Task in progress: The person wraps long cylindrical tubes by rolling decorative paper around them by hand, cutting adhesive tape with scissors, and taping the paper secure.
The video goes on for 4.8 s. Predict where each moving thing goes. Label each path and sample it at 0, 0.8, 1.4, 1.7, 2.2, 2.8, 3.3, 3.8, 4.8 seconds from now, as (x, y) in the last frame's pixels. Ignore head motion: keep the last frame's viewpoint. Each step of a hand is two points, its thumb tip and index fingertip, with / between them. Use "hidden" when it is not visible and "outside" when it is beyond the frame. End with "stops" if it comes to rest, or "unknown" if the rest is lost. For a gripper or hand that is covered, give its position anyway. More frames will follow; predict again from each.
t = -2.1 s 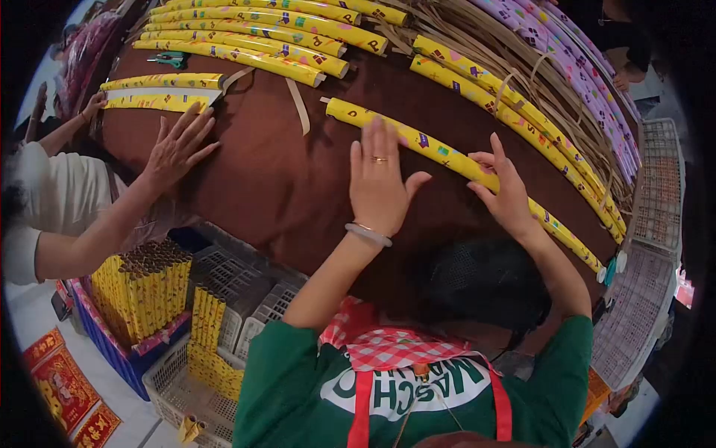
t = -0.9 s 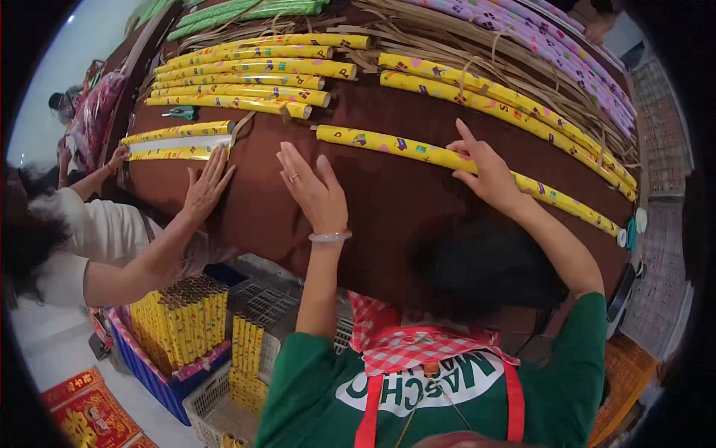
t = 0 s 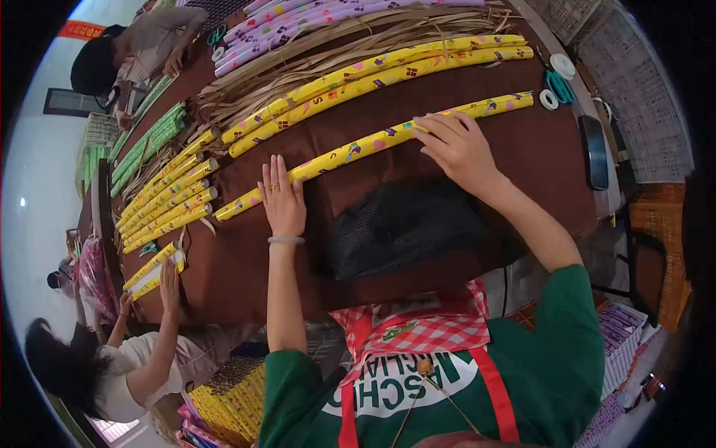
yellow patterned paper-wrapped tube: (364, 147) (402, 133) (391, 158) (392, 159) (396, 157) (395, 156) (410, 152) (403, 157) (415, 152)
left hand: (297, 179)/(279, 157) (396, 145)/(399, 118) (385, 173)/(393, 143) (386, 175)/(395, 145) (385, 176)/(394, 145) (386, 174)/(396, 146) (414, 167)/(424, 133) (431, 165)/(442, 134) (435, 170)/(448, 137)
right hand: (426, 153)/(416, 135) (431, 139)/(417, 120) (447, 162)/(417, 129) (444, 162)/(412, 142) (474, 154)/(459, 125) (426, 162)/(401, 135) (475, 151)/(465, 119) (469, 152)/(453, 135) (477, 160)/(479, 133)

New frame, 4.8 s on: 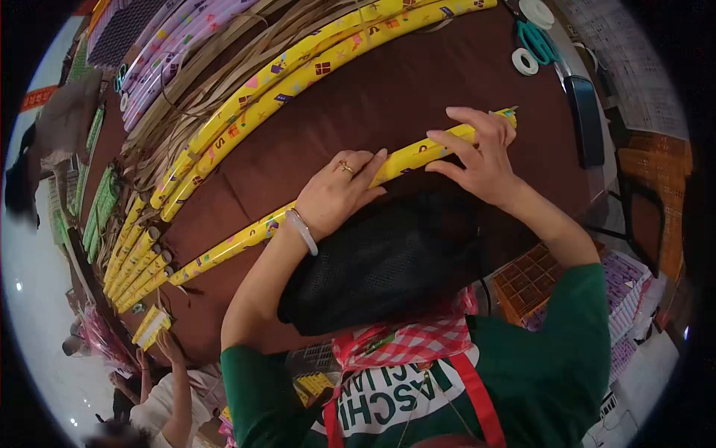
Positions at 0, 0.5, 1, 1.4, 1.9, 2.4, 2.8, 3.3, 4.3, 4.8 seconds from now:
yellow patterned paper-wrapped tube: (347, 183) (364, 178) (379, 176) (385, 179) (385, 178) (387, 175) (393, 172) (401, 173) (372, 174) (301, 201)
left hand: (379, 194)/(387, 152) (390, 188)/(410, 151) (398, 192)/(421, 159) (414, 190)/(436, 157) (408, 182)/(429, 151) (405, 181)/(438, 154) (401, 179)/(437, 155) (403, 179)/(440, 155) (403, 177)/(436, 149) (368, 196)/(353, 160)
right hand: (432, 170)/(430, 143) (435, 168)/(424, 138) (455, 167)/(461, 140) (455, 166)/(453, 138) (473, 160)/(480, 153) (458, 170)/(460, 134) (499, 153)/(551, 119) (519, 123)/(546, 110) (524, 131)/(555, 104) (475, 157)/(471, 109)

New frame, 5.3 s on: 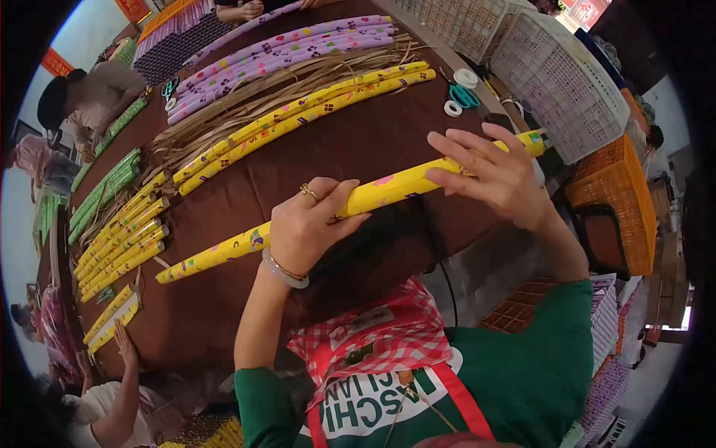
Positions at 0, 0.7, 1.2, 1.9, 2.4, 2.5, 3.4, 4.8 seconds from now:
yellow patterned paper-wrapped tube: (341, 204) (282, 232) (278, 238) (198, 263) (123, 233) (115, 232) (123, 239) (120, 258)
left hand: (357, 213)/(356, 183) (287, 238)/(278, 216) (283, 246)/(269, 224) (253, 259)/(237, 236) (152, 276)/(121, 267) (168, 299)/(145, 295) (184, 317)/(171, 317) unknown
right hand: (453, 185)/(430, 167) (410, 193)/(392, 164) (374, 207)/(341, 206) (345, 221)/(316, 183) (187, 216)/(176, 200) (164, 222)/(157, 204) (140, 246)/(132, 234) (161, 250)/(151, 256)

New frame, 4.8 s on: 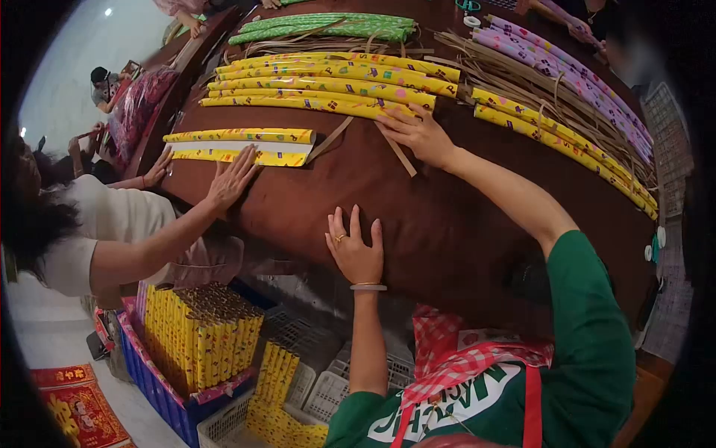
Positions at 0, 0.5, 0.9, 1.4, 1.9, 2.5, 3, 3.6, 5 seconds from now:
yellow patterned tube with loose paper edge: (576, 153) (576, 153) (576, 153) (576, 153) (597, 170) (647, 123) (573, 226) (561, 226) (572, 236)
right hand: (404, 136)/(386, 129) (534, 334)/(542, 293) (577, 291)/(576, 275) (630, 238)/(632, 228) (631, 199)/(635, 189) (673, 193)/(679, 183) (623, 260)/(630, 248) (621, 262)/(626, 249) (645, 244)/(647, 247)

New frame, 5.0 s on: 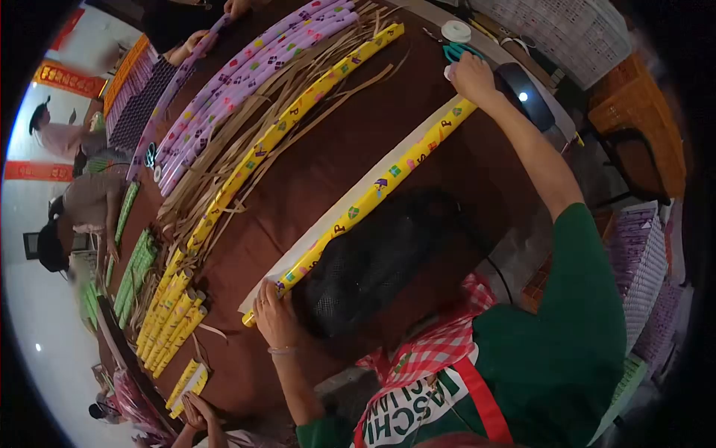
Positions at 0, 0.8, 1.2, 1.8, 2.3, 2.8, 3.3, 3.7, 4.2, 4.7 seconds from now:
yellow patterned tube with loose paper edge: (367, 200) (339, 235) stops
small white tape roll: (451, 72) (315, 255) (302, 299) (309, 338) (256, 299) (265, 277) stops
left hand: (285, 293)/(270, 283) (295, 305)/(279, 293) (306, 304)/(296, 301) (287, 346)/(279, 350) (235, 326)/(222, 326) (240, 309)/(234, 310) stops
right hand: (449, 74)/(455, 70) (346, 239)/(334, 239) (334, 289)/(321, 287) (318, 338)/(330, 323) (265, 294)/(279, 290) (267, 279)/(280, 273) (268, 283)/(278, 275) (267, 282)/(279, 273) (265, 277)/(279, 271) (267, 275)/(279, 269)

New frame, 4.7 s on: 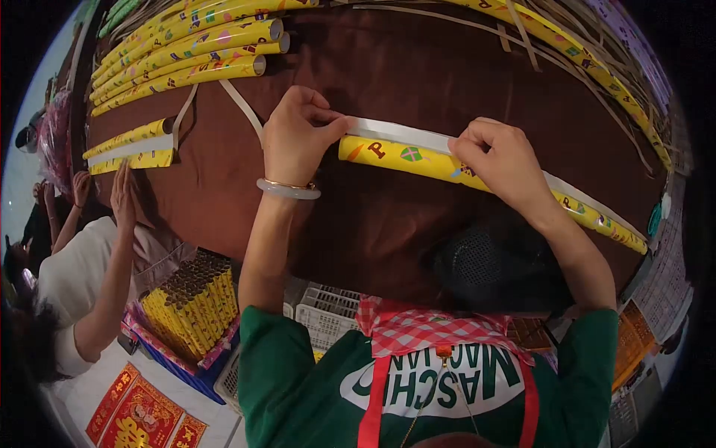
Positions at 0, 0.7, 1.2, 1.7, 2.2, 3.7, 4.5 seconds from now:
small white tape roll: (468, 149) (472, 153) (542, 178) (544, 178) (539, 173) (533, 169) (529, 169)
left hand: (346, 121)/(321, 109) (346, 119)/(322, 107) (346, 121)/(321, 107) (345, 120)/(323, 106) (343, 119)/(322, 106) (354, 120)/(342, 97) (454, 131)/(463, 103)
right hand: (457, 142)/(472, 153) (462, 150)/(476, 157) (520, 172)/(524, 173) (528, 172)/(540, 177) (524, 167)/(541, 174) (520, 164)/(537, 164) (519, 164)/(536, 166)

